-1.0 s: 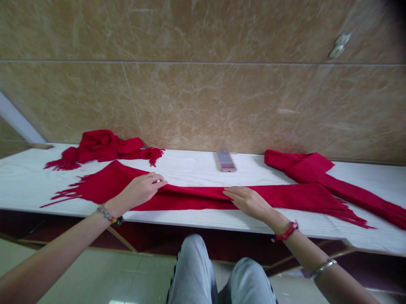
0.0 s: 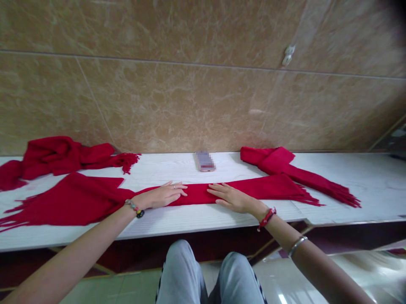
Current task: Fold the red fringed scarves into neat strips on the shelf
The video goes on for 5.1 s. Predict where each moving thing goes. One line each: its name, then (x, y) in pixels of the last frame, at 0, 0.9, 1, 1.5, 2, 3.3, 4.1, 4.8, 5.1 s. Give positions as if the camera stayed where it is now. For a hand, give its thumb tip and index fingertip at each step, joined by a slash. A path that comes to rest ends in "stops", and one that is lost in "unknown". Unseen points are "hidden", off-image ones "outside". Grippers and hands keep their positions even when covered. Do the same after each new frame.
red fringed scarf: (192, 194) (185, 188) (186, 188) (188, 187) (196, 191) (196, 190) (198, 191) (198, 190) (212, 192)
left hand: (180, 196)/(187, 198) (222, 201)/(232, 196) (222, 201)/(232, 196) (217, 196)/(231, 196) (257, 196)/(263, 185) (263, 191)/(266, 191) (263, 207)/(269, 193) (250, 199)/(251, 183) (208, 200)/(213, 184)
right hand: (218, 201)/(207, 190) (272, 181)/(266, 174) (275, 182)/(268, 175) (264, 195)/(255, 182) (291, 179)/(286, 169) (298, 185)/(296, 176) (278, 185)/(273, 176) (290, 182)/(282, 176) (229, 184)/(224, 179)

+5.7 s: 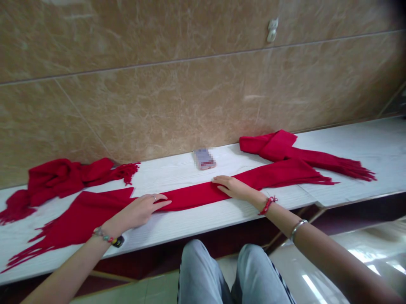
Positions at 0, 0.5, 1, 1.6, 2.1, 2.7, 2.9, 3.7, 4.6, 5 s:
red fringed scarf: (189, 198) (202, 193) (192, 191) stops
left hand: (148, 207)/(171, 203) (186, 203)/(200, 196) (232, 185)/(238, 185) (228, 187)/(240, 183) (237, 184)/(242, 181) (245, 179)/(243, 179) (244, 179)/(242, 179) (245, 183)/(245, 185) (236, 187)/(242, 189) (222, 189)/(230, 189)
right hand: (219, 187)/(210, 183) (241, 172)/(232, 173) (265, 185)/(255, 183) (260, 182)/(254, 181) (258, 176)/(253, 177) (259, 177)/(256, 178) (259, 177)/(256, 179) (261, 178)/(256, 179) (259, 185)/(260, 188) (256, 186)/(256, 188)

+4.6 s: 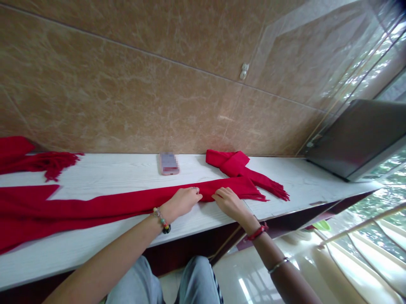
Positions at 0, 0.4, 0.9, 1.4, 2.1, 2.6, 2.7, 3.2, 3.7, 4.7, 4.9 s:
red fringed scarf: (145, 201) (142, 199) (134, 199) (133, 200) (128, 199) (169, 195) (170, 196) (168, 195) (163, 198) (159, 199) (158, 199)
left hand: (193, 198)/(198, 201) (179, 199)/(187, 200) (173, 198)/(176, 198) (168, 201)/(169, 203) (164, 204)/(164, 205) (157, 205)/(159, 204) (157, 203)/(159, 203) (157, 201)/(155, 202) (153, 205)/(154, 206) stops
right hand: (214, 198)/(215, 202) (212, 199)/(212, 200) (186, 200)/(184, 198) (185, 199)/(184, 199) (177, 204)/(177, 201) (177, 201)/(177, 202) (178, 200)/(177, 201) (179, 199)/(177, 199) (175, 205)/(171, 200) (167, 207)/(166, 202) (163, 206)/(163, 202)

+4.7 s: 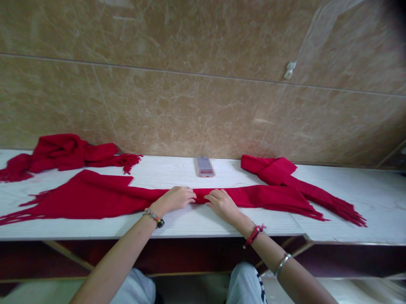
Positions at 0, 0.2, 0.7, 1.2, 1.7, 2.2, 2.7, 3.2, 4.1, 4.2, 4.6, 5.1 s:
red fringed scarf: (199, 196) (198, 196) (196, 196) (192, 196) (187, 197) (186, 197) (183, 198) (179, 199) (184, 197) (185, 198) stops
left hand: (194, 200)/(195, 201) (194, 201)/(194, 202) (189, 201)/(190, 202) (185, 203)/(186, 200) (178, 200)/(179, 203) (173, 202)/(175, 201) (172, 202)/(173, 202) (137, 204)/(142, 206) (139, 209)/(145, 207) (141, 211)/(146, 207) (108, 204)/(123, 192) (92, 193)/(108, 184)
right hand: (205, 204)/(204, 199) (202, 203)/(202, 199) (198, 204)/(197, 196) (196, 202)/(196, 202) (194, 203)/(192, 201) (195, 202)/(194, 202) (186, 204)/(187, 204) (189, 206)/(188, 209) (165, 210)/(166, 211) stops

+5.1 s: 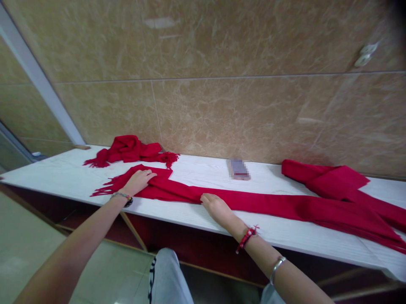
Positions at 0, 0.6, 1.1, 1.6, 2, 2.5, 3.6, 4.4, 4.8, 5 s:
red fringed scarf: (221, 198) (220, 197) (221, 196) (221, 196) (221, 196) (227, 198) (219, 192) (216, 192) (218, 191) (234, 198)
left hand: (146, 180)/(156, 175) (136, 186)/(149, 181) (152, 188)/(166, 185) (165, 198)/(180, 190) (181, 204)/(192, 194) (214, 200)/(219, 192) (254, 209)/(262, 202) unknown
right hand: (202, 204)/(201, 204) (203, 204)/(201, 205) (206, 202)/(201, 199) (206, 204)/(201, 201) (203, 205)/(198, 198) (241, 208)/(240, 194) (316, 205)/(309, 192) (353, 218)/(335, 210) (274, 213)/(267, 197) (275, 216)/(267, 200)

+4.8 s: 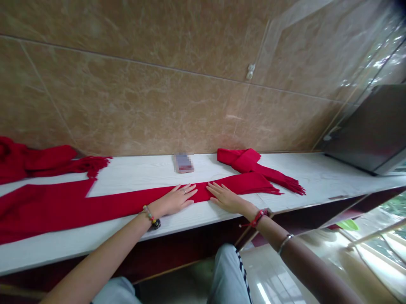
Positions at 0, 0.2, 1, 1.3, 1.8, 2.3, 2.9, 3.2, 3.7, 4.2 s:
red fringed scarf: (162, 193) (179, 196) (168, 198) (168, 197) (169, 198) (164, 198) (166, 197) (166, 195) (172, 195) (176, 190)
left hand: (193, 203)/(198, 191) (173, 209)/(179, 196) (157, 200)/(162, 193) (154, 200)/(161, 189) (164, 195)/(172, 191) (169, 190)/(171, 189) (171, 187)/(175, 185) (172, 185)/(177, 182) (184, 186)/(186, 184) (187, 179)/(189, 178)
right hand: (212, 198)/(206, 186) (213, 200)/(207, 189) (182, 209)/(176, 200) (176, 206)/(173, 206) (175, 208)/(176, 209) (173, 202)/(173, 204) (175, 201)/(175, 202) (176, 199)/(174, 199) (191, 198)/(190, 200) (191, 193)/(188, 192)

